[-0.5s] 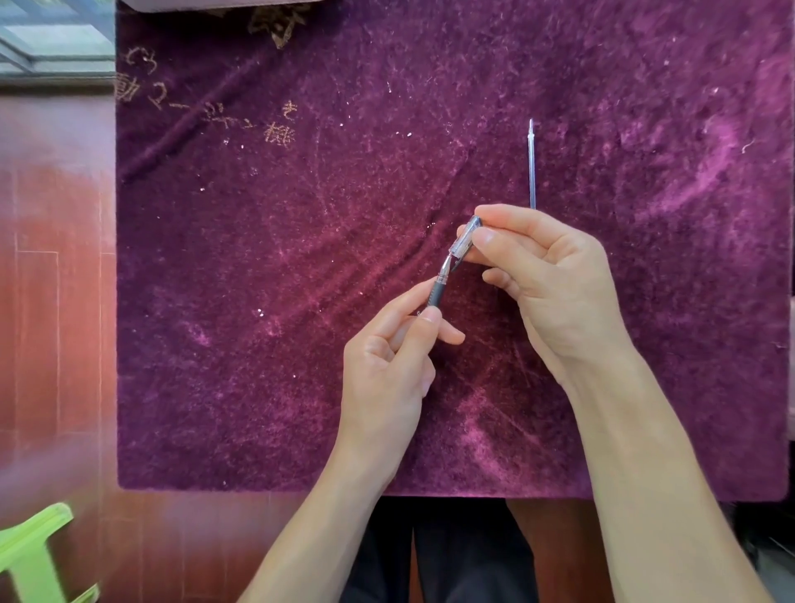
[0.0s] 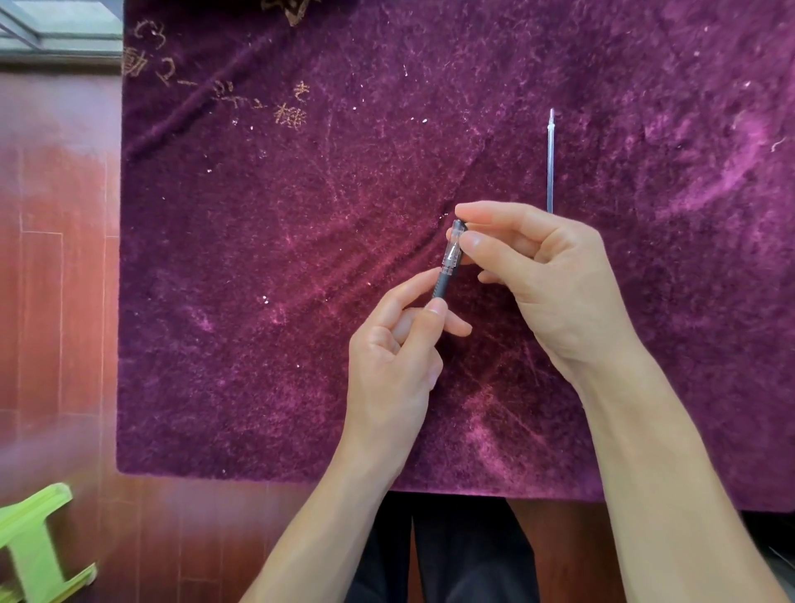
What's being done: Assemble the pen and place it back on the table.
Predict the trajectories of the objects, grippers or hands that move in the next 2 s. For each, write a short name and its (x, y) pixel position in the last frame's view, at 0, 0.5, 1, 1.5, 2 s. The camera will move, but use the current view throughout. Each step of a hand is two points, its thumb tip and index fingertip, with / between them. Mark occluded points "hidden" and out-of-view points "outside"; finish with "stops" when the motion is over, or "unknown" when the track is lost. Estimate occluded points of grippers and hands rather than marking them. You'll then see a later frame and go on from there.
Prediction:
clear pen cap: (455, 244) (444, 255) (439, 257) (435, 259) (437, 220)
left hand: (432, 303)/(440, 273) (429, 300)/(432, 294) (422, 308)/(426, 305) (421, 312)/(427, 310) (445, 273)/(440, 265)
right hand: (467, 235)/(461, 208) (455, 245)/(453, 222) (450, 252)/(447, 231) (448, 257)/(444, 237) (494, 274)/(482, 270)

